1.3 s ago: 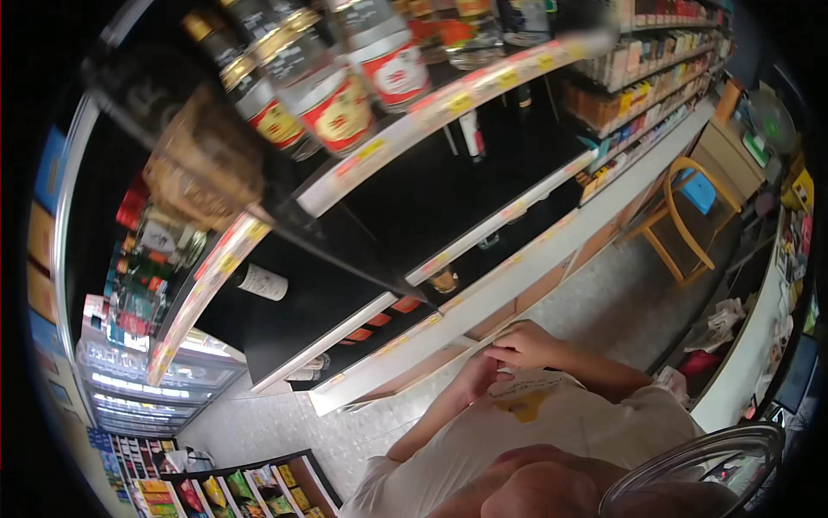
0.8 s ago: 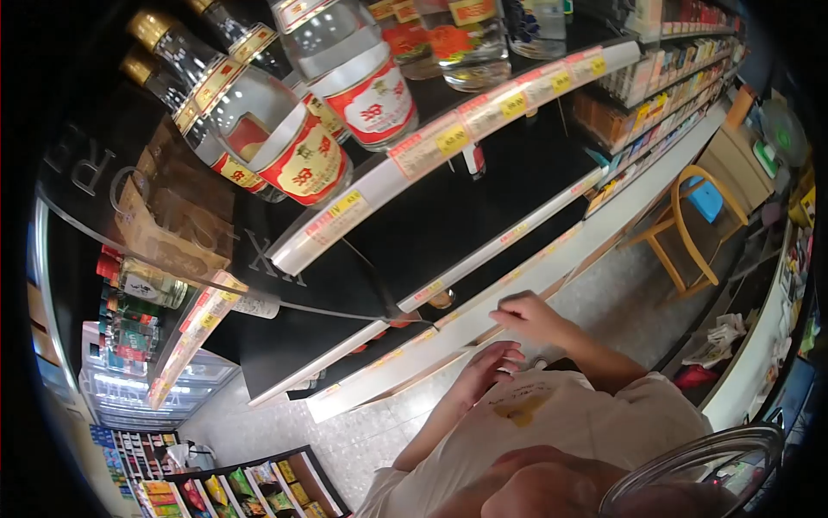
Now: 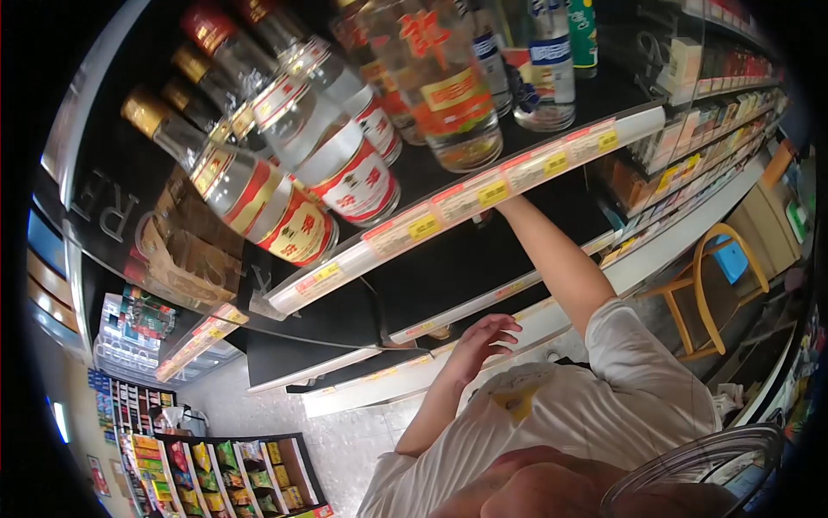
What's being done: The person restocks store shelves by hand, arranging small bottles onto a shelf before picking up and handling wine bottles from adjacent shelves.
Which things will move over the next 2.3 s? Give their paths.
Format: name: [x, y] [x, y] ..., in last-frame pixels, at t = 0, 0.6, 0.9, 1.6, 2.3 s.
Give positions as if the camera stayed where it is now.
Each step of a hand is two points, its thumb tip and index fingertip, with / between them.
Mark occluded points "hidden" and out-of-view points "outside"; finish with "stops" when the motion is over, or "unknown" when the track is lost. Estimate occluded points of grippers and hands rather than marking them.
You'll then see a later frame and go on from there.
dark wine bottle with red foil neck and red-and-white label: [501, 210] [524, 205] [559, 242] [373, 456] [331, 415]
left hand: [493, 323]/[510, 320] [483, 244]/[466, 228] [476, 251]/[480, 238] [357, 439]/[378, 420] [320, 411]/[340, 394]
right hand: [455, 168]/[458, 159] [535, 175]/[532, 172] [598, 223]/[587, 228] [365, 468]/[363, 473] [322, 421]/[317, 425]

